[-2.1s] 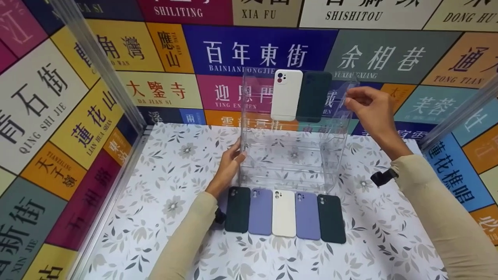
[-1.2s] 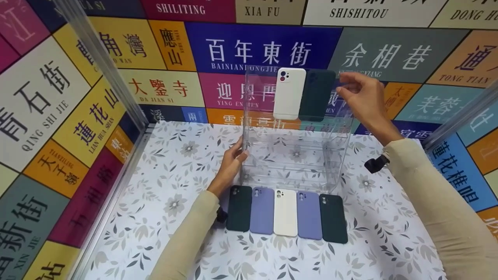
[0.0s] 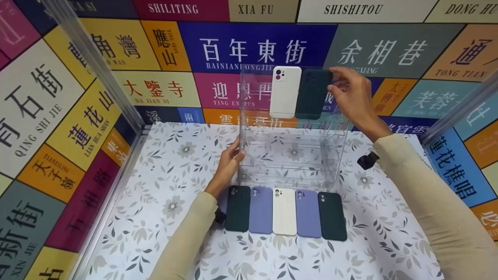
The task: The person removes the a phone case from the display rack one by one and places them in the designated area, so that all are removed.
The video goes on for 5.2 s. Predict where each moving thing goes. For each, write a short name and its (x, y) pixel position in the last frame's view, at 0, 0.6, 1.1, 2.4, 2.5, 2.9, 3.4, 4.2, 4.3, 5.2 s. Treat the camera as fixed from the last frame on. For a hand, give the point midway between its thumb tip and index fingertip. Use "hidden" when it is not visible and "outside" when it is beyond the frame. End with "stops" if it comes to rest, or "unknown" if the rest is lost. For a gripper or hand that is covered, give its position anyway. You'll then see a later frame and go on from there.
dark green phone case: (313, 94) (314, 97) (329, 89) (348, 122) (350, 123) (352, 132) (358, 142) (366, 163) (366, 166) (364, 189)
right hand: (333, 74) (335, 80) (351, 74) (372, 106) (373, 108) (376, 116) (382, 127) (389, 148) (389, 151) (383, 170)

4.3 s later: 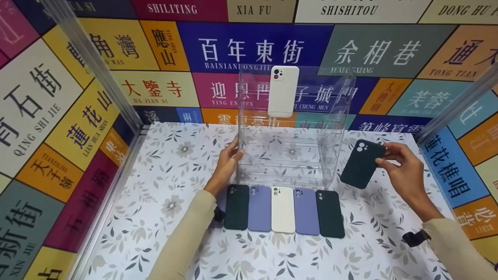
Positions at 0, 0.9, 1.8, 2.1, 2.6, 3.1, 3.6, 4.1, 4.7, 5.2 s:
dark green phone case: (363, 164) (361, 186) (358, 208) (356, 211) (354, 214) stops
right hand: (385, 149) (379, 168) (370, 186) (367, 189) (364, 193) (362, 194) (366, 183) (375, 158) (372, 134) (364, 118)

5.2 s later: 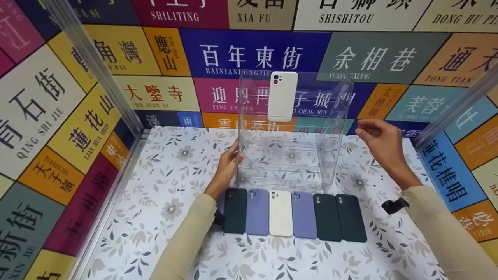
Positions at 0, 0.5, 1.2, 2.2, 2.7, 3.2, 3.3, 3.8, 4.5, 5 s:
white phone case: (282, 96) (282, 96) (282, 96) (282, 96) (282, 96) (283, 97) (283, 97) (296, 87) (322, 102) (330, 120)
right hand: (361, 122) (348, 110) (328, 98) (306, 83) (301, 78) (298, 80) (298, 80) (316, 71) (343, 84) (351, 104)

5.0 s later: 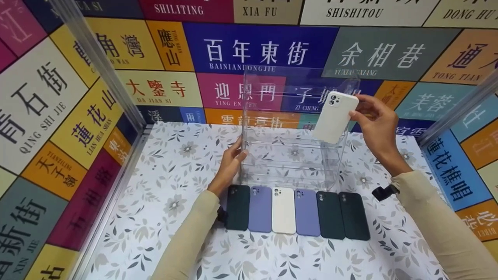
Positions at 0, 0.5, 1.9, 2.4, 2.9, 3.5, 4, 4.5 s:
white phone case: (335, 117) (346, 130) (366, 170) (376, 188) (384, 202) (381, 214) (379, 217) (378, 217)
right hand: (357, 100) (368, 112) (388, 152) (397, 169) (401, 182) (393, 193) (389, 196) (389, 196)

